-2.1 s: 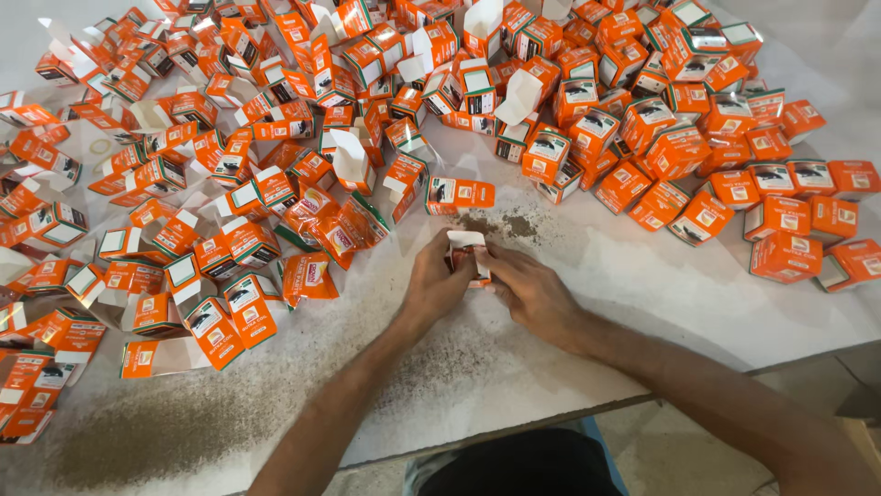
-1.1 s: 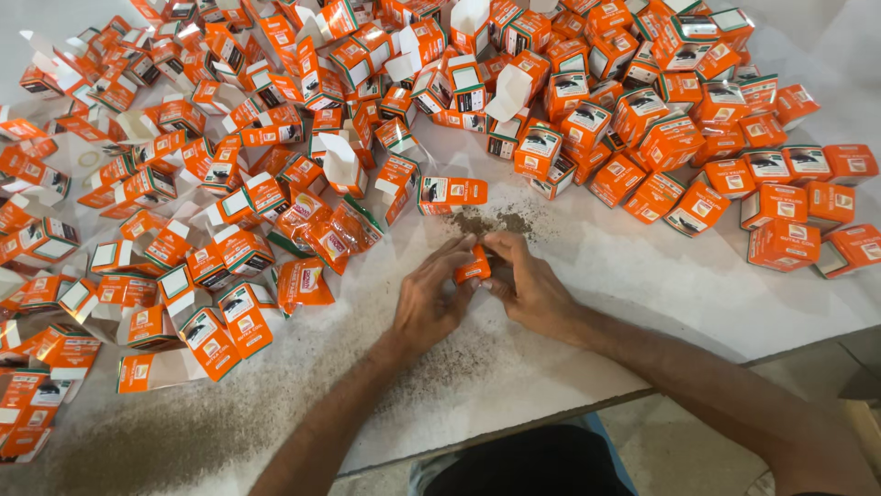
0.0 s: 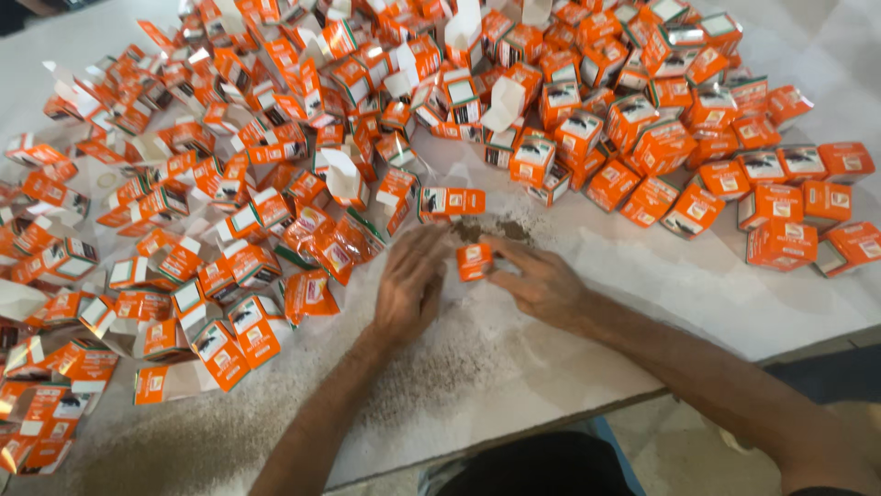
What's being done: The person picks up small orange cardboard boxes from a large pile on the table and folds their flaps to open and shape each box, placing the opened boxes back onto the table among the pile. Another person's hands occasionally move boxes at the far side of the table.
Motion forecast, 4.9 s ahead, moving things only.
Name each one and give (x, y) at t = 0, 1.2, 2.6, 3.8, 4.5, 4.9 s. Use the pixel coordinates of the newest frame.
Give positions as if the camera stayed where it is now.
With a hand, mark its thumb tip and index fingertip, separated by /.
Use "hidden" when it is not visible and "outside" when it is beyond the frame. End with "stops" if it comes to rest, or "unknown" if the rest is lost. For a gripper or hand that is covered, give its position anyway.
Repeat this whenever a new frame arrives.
small orange carton: (475, 260) (494, 180) hidden hidden hidden hidden
small orange carton: (452, 203) (477, 271) (475, 268) (495, 229) (638, 118) (638, 118)
small orange carton: (395, 197) (395, 197) (395, 197) (395, 197) (498, 271) (478, 282)
orange plastic packet: (348, 242) (442, 283) (477, 270) hidden hidden hidden
orange plastic packet: (310, 293) (310, 293) (310, 293) (310, 293) (383, 310) (425, 320)
left hand: (446, 270)/(453, 241) (438, 297)/(431, 280) (471, 265)/(475, 259) (445, 277)/(461, 249) (366, 290)/(333, 251) (413, 331)/(424, 294)
right hand: (513, 277)/(496, 265) (486, 302)/(482, 257) (494, 291)/(480, 261) (512, 246)/(504, 225) (501, 300)/(500, 240) (490, 306)/(485, 256)

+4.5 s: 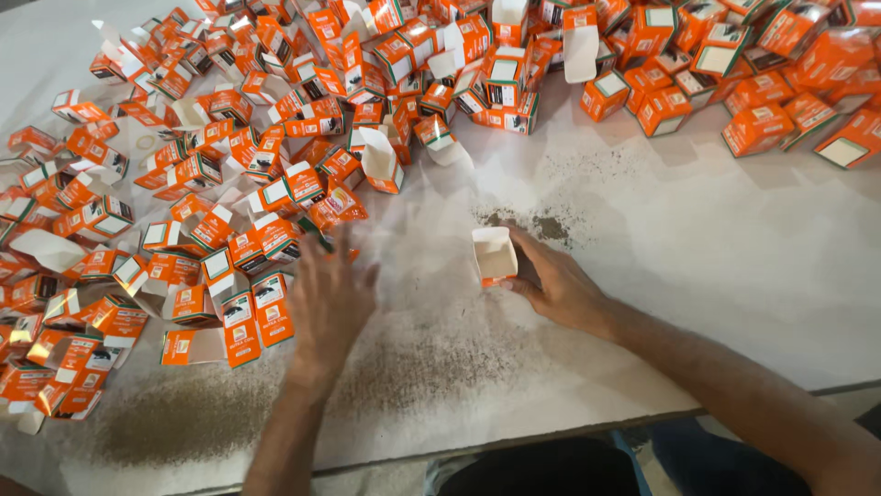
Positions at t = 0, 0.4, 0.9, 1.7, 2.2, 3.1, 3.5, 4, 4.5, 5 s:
small orange carton: (496, 258) (479, 265) (485, 249) (483, 254) (484, 259) (493, 264) (593, 153) (614, 132) stops
small orange carton: (380, 161) (380, 161) (380, 161) (380, 161) (380, 161) (380, 161) (371, 162) (491, 249) (489, 257) (486, 249)
orange plastic packet: (389, 287) (426, 299) (489, 272) (482, 256) hidden hidden hidden hidden hidden hidden
orange plastic packet: (335, 215) (335, 215) (335, 215) (335, 215) (335, 215) (335, 215) (335, 215) (338, 215) (443, 250) (485, 262)
left hand: (374, 266)/(344, 227) (414, 308)/(427, 274) (485, 276)/(483, 255) (480, 252)/(473, 236) (469, 251)/(479, 248) (494, 291)/(488, 272) (393, 197)/(384, 175) (362, 219)/(335, 182) (437, 264)/(428, 252) (491, 276)/(487, 252)
right hand: (500, 286)/(504, 228) (489, 291)/(488, 243) (503, 280)/(493, 242) (493, 287)/(498, 233) (497, 283)/(491, 253) (505, 285)/(492, 268) (529, 227)/(550, 182) (496, 272)/(499, 224) (497, 282)/(502, 235) (498, 288)/(494, 238)

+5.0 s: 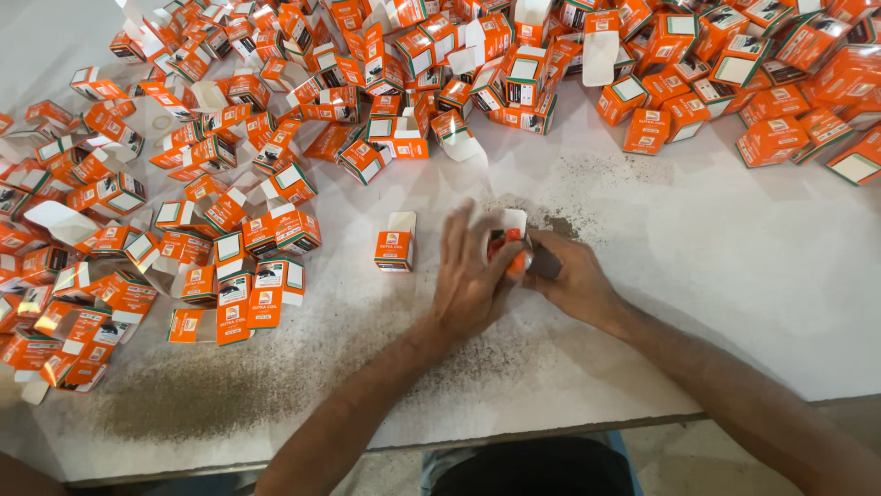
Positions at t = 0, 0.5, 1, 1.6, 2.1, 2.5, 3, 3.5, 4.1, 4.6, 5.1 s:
small orange carton: (509, 241) (502, 249) (500, 253) (503, 259) (508, 248) (654, 154) stops
small orange carton: (395, 245) (395, 245) (395, 245) (395, 245) (395, 245) (430, 241) (495, 250) (498, 263) stops
orange plastic packet: (330, 142) (330, 142) (330, 142) (330, 142) (330, 142) (330, 142) (360, 177) (391, 214) (504, 267) (499, 260) hidden
left hand: (515, 268)/(514, 242) (508, 246)/(507, 240) (490, 245)/(497, 245) (502, 274)/(506, 251) (486, 282)/(502, 254) (445, 250)/(422, 214) (347, 167)/(352, 113) (402, 234)/(389, 206) (494, 272)/(492, 260) (487, 249)/(489, 243) (487, 254)/(483, 255)
right hand: (519, 282)/(518, 230) (510, 283)/(524, 226) (513, 284)/(508, 248) (512, 278)/(531, 245) (533, 266)/(527, 250) (501, 289)/(503, 240) (510, 277)/(514, 227) (508, 290)/(513, 245) (508, 293)/(510, 244) (508, 291)/(512, 241) (517, 292)/(503, 258)

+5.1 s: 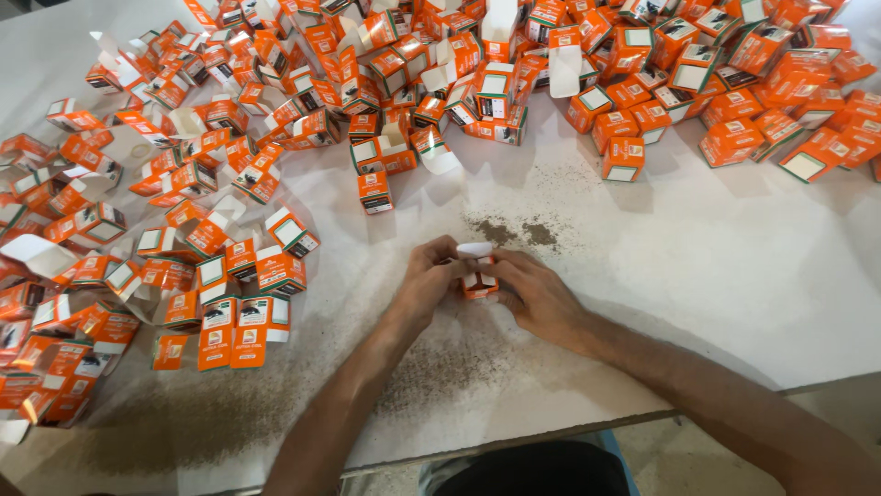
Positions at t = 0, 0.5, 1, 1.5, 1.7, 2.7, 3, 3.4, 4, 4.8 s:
small orange carton: (622, 158) (622, 158) (622, 158) (642, 154) (643, 150) hidden hidden hidden hidden hidden
bunch of open orange cartons: (427, 84) (427, 84) (427, 84) (427, 84) (427, 84) (443, 64) (398, 73) (360, 102) (360, 102) (510, 68)
bunch of open orange cartons: (212, 271) (212, 271) (212, 271) (212, 271) (212, 271) (212, 271) (212, 271) (212, 271) (268, 215) (468, 121)
left hand: (467, 262)/(463, 264) (472, 296)/(473, 275) (472, 295)/(480, 284) (465, 286)/(465, 264) (461, 285)/(461, 265) (390, 61)/(376, 54) (327, 87)/(317, 67) outside (155, 166)/(88, 152) (434, 74)/(398, 56)
right hand: (498, 298)/(482, 266) (493, 296)/(502, 267) (489, 303)/(486, 254) (542, 202)/(549, 162) (530, 159)/(532, 140) (403, 225)/(383, 190) (420, 159)/(416, 129) (363, 356)/(327, 333) (285, 322)/(258, 300) (457, 162)/(454, 128)

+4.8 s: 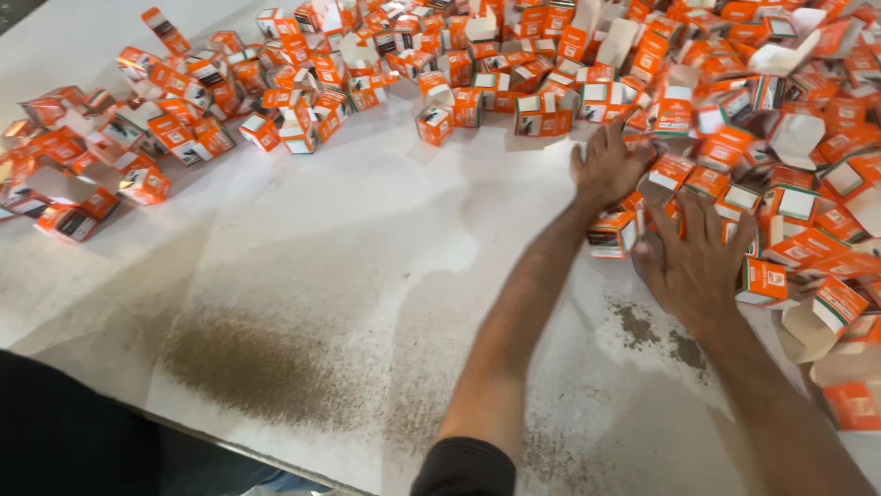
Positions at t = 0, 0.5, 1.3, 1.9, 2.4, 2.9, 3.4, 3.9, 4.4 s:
orange plastic packet: hidden hidden hidden hidden (350, 106) (465, 192) (384, 170) (255, 135) (176, 134)
small orange carton: hidden hidden hidden hidden hidden (530, 249) (551, 268) (540, 267) (546, 273)
small orange carton: hidden hidden hidden (458, 123) (499, 171) stops
bunch of open orange cartons: (805, 172) (859, 210) (817, 194) (778, 168) stops
bunch of open orange cartons: (674, 200) (710, 229) (736, 226) hidden hidden hidden hidden hidden hidden
left hand: (659, 132)/(619, 96) (458, 111)/(411, 85) (512, 88)/(480, 46) (400, 86)/(372, 50) (367, 118)/(336, 98) (468, 213)/(460, 212) (75, 201)/(66, 143) (24, 334)/(62, 237) (47, 194)/(3, 134)
right hand: (644, 243)/(658, 203) (545, 348)/(539, 306) (639, 288)/(656, 251) (699, 280)/(717, 249) (683, 272)/(700, 245) (519, 285)/(517, 229) (531, 290)/(533, 252) (521, 288)/(522, 247) (530, 293)/(532, 254)

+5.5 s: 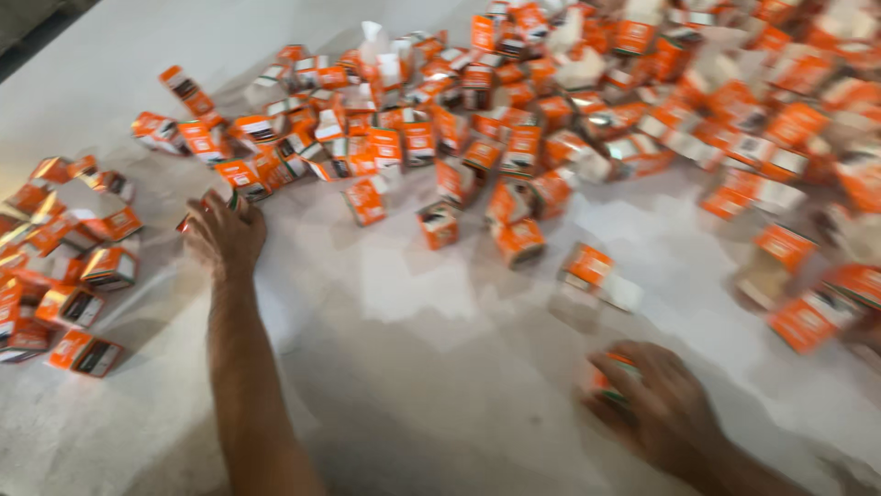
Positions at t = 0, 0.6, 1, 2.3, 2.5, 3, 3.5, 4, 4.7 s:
orange plastic packet: (220, 209) (501, 319) (645, 342) (641, 346) (641, 345) (639, 344) (635, 345) (639, 347) (643, 350)
small orange carton: (614, 378) (583, 422) (741, 443) outside hidden hidden hidden hidden hidden
left hand: (248, 195)/(207, 189) (511, 321)/(494, 307) (655, 353)/(645, 330) (651, 357)/(637, 334) (653, 356)/(638, 335) (651, 355)/(635, 333) (649, 355)/(636, 332) (650, 357)/(637, 337) (656, 362)/(642, 338)
right hand: (594, 399)/(602, 361) (560, 437)/(583, 386) (709, 465)/(754, 408) outside (834, 438)/outside outside outside outside outside

